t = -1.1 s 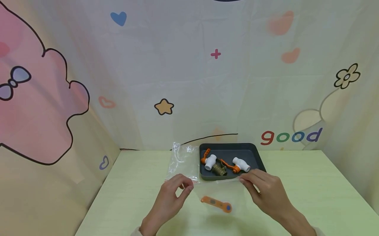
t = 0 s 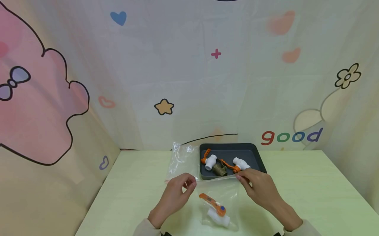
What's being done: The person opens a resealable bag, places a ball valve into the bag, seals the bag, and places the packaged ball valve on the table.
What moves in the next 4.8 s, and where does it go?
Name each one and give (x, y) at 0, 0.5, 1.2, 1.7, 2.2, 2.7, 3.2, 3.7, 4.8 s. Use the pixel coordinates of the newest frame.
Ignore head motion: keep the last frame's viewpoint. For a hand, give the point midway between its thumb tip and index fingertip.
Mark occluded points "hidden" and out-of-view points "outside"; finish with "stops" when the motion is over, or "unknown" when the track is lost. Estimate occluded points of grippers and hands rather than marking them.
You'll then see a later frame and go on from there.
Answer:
clear resealable bag with red strip: (184, 163) (184, 163) (184, 163) (184, 163) (184, 163) (184, 163) (184, 165) (186, 166) (209, 168)
left hand: (197, 180) (198, 174) (197, 172) (189, 169) (188, 172) (187, 175) (185, 174) (185, 170) (202, 173)
right hand: (235, 175) (232, 170) (232, 170) (232, 168) (228, 175) (221, 184) (220, 185) (216, 181) (208, 173)

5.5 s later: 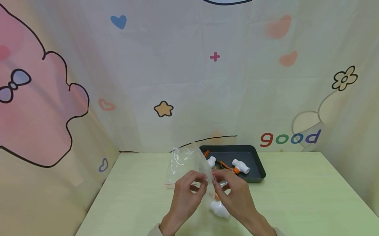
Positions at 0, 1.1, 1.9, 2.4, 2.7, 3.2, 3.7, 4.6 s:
clear resealable bag with red strip: (201, 169) (212, 174) (207, 188) stops
white ball valve with orange handle: (239, 167) (239, 167) (239, 167) (239, 167) (239, 167) (239, 167) (224, 163) (242, 165)
left hand: (207, 178) (201, 176) stops
right hand: (212, 175) (228, 174) (229, 170) (228, 160) (225, 158) (223, 159) (222, 161) (234, 154)

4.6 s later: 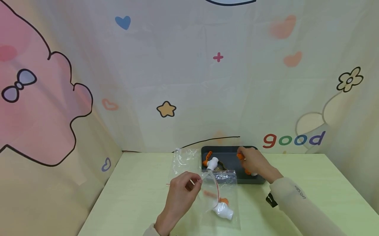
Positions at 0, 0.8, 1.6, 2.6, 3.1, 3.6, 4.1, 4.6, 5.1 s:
white ball valve with orange handle: (248, 167) (248, 162) (246, 160) (222, 181) (220, 185) (224, 197) (217, 208) hidden hidden
left hand: (202, 177) (203, 177) (203, 175) (206, 171) (210, 172) (214, 174) (212, 173) (206, 169) (199, 166)
right hand: (237, 155) (245, 155) (250, 160) (230, 183) (220, 182) (216, 183) (211, 183) (211, 179) (221, 179)

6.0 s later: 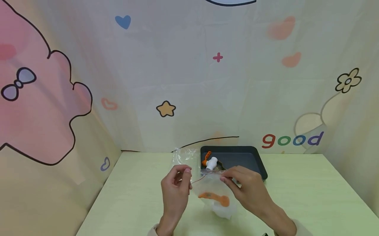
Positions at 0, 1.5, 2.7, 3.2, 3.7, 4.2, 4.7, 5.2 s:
clear resealable bag with red strip: (212, 193) (217, 200) (218, 200) (219, 200) (219, 200) (220, 200) (222, 199) (224, 197)
white ball valve with orange handle: (218, 203) (220, 210) (223, 210) (224, 210) (224, 210) (226, 210) (228, 209) (230, 209)
left hand: (192, 167) (216, 180) (213, 180) (212, 181) (211, 181) (208, 179) (206, 180) (204, 180)
right hand: (221, 176) (222, 180) (225, 179) (227, 179) (228, 178) (231, 178) (233, 177) (235, 176)

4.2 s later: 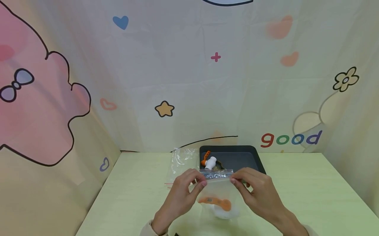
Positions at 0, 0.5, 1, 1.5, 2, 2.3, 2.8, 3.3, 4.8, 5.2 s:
clear resealable bag with red strip: (218, 199) (221, 199) (222, 197) (223, 196) (224, 195) (225, 195) (225, 193) (226, 196) (248, 200) (257, 207)
white ball valve with orange handle: (224, 209) (227, 208) (228, 208) (229, 207) (232, 205) (233, 205) (233, 203) (233, 207) (250, 212) (255, 217)
left hand: (207, 179) (205, 179) (202, 179) (202, 179) (199, 179) (199, 180) (199, 178) (206, 179) (228, 183) (237, 189)
right hand: (230, 178) (232, 176) (233, 175) (235, 174) (239, 173) (240, 172) (242, 172) (239, 174) (271, 178) (280, 184)

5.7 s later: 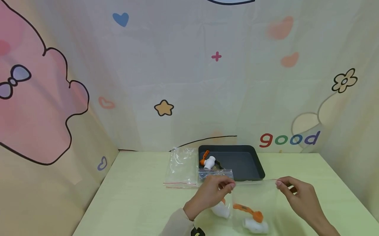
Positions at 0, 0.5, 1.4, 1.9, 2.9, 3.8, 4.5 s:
clear resealable bag with red strip: (254, 206) (253, 199) (249, 197) (250, 192) stops
white ball valve with orange handle: (255, 223) (257, 216) (257, 209) (253, 205) (253, 205) (253, 205) hidden
left hand: (234, 182) (230, 170) (225, 167) (212, 167) (188, 172) (184, 178) (183, 169)
right hand: (271, 178) (264, 168) (261, 163) (248, 163) (228, 181) (225, 186) (224, 180)

